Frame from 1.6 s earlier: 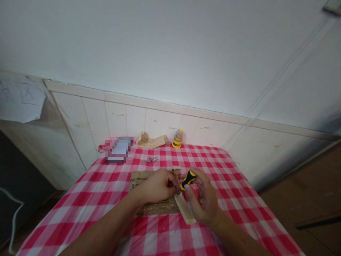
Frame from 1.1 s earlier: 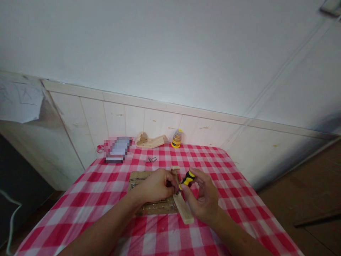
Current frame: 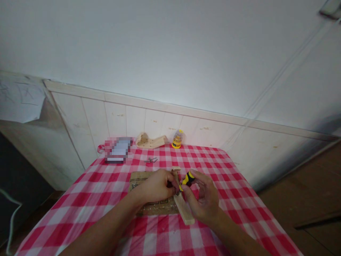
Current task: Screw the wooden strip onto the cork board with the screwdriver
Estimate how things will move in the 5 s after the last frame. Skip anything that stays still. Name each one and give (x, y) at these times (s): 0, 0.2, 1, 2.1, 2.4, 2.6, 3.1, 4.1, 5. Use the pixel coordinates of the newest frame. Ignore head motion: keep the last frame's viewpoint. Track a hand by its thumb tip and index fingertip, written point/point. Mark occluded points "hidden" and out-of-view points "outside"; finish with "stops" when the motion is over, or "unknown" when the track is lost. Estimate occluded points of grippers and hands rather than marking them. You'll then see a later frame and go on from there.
yellow and black screwdriver: (186, 181) (187, 181) (187, 166) (185, 167) (184, 168) stops
left hand: (174, 191)/(181, 194) (174, 190)/(181, 193) (173, 179)/(177, 182) stops
right hand: (186, 185)/(193, 171) (185, 185)/(192, 172) (185, 171)/(191, 158) (183, 171)/(188, 158) (182, 172)/(188, 158) stops

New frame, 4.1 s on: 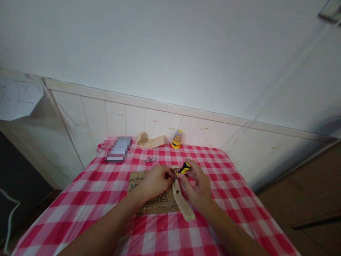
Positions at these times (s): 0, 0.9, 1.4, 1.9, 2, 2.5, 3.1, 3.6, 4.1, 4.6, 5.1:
yellow and black screwdriver: (184, 169) (184, 169) (190, 171) (188, 175) (188, 175) (187, 175) (186, 177) (187, 177) (189, 178) (187, 179) (185, 178)
left hand: (170, 179)/(177, 181) (170, 179)/(176, 181) (172, 181)/(176, 182) (172, 189)/(180, 192) (171, 189)/(180, 192) (173, 189)/(179, 193) (172, 189)/(180, 193) (172, 186)/(179, 189) (170, 182)/(173, 179) (172, 188)/(180, 191) (171, 188)/(181, 192)
right hand: (182, 174)/(185, 159) (182, 174)/(185, 159) (186, 175)/(194, 160) (186, 179)/(193, 163) (186, 181)/(191, 164) (184, 180)/(190, 164) (188, 181)/(192, 166) (188, 182)/(193, 168) (186, 181)/(194, 169) (186, 181)/(190, 169) (186, 183)/(189, 166)

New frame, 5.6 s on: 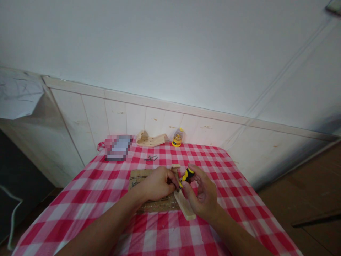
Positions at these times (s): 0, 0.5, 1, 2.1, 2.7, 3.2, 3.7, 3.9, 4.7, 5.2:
yellow and black screwdriver: (186, 177) (188, 174) (189, 166) (187, 166) (185, 168) (185, 168) (185, 168) (185, 168) (185, 167) (190, 174)
left hand: (172, 187)/(182, 191) (174, 177)/(177, 178) (173, 178)/(178, 182) (172, 179)/(178, 181) (172, 178)/(180, 183) (171, 178)/(178, 182) (171, 178)/(179, 182) (171, 178)/(180, 182) (171, 177)/(179, 179) (174, 187)/(182, 191)
right hand: (186, 181)/(189, 166) (187, 177)/(193, 162) (187, 169)/(194, 155) (185, 170)/(191, 156) (184, 174)/(189, 159) (183, 172)/(189, 159) (182, 173)/(189, 159) (184, 174)/(190, 159) (183, 173)/(190, 160) (187, 179)/(197, 164)

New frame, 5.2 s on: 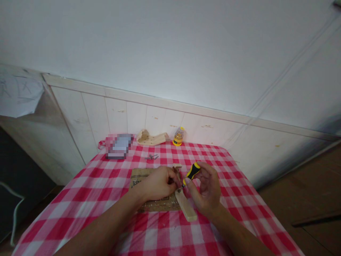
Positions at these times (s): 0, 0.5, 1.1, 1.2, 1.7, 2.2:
right hand: (188, 178)/(198, 163) (187, 181)/(192, 167) (185, 179)/(193, 167) (185, 180)/(192, 168) stops

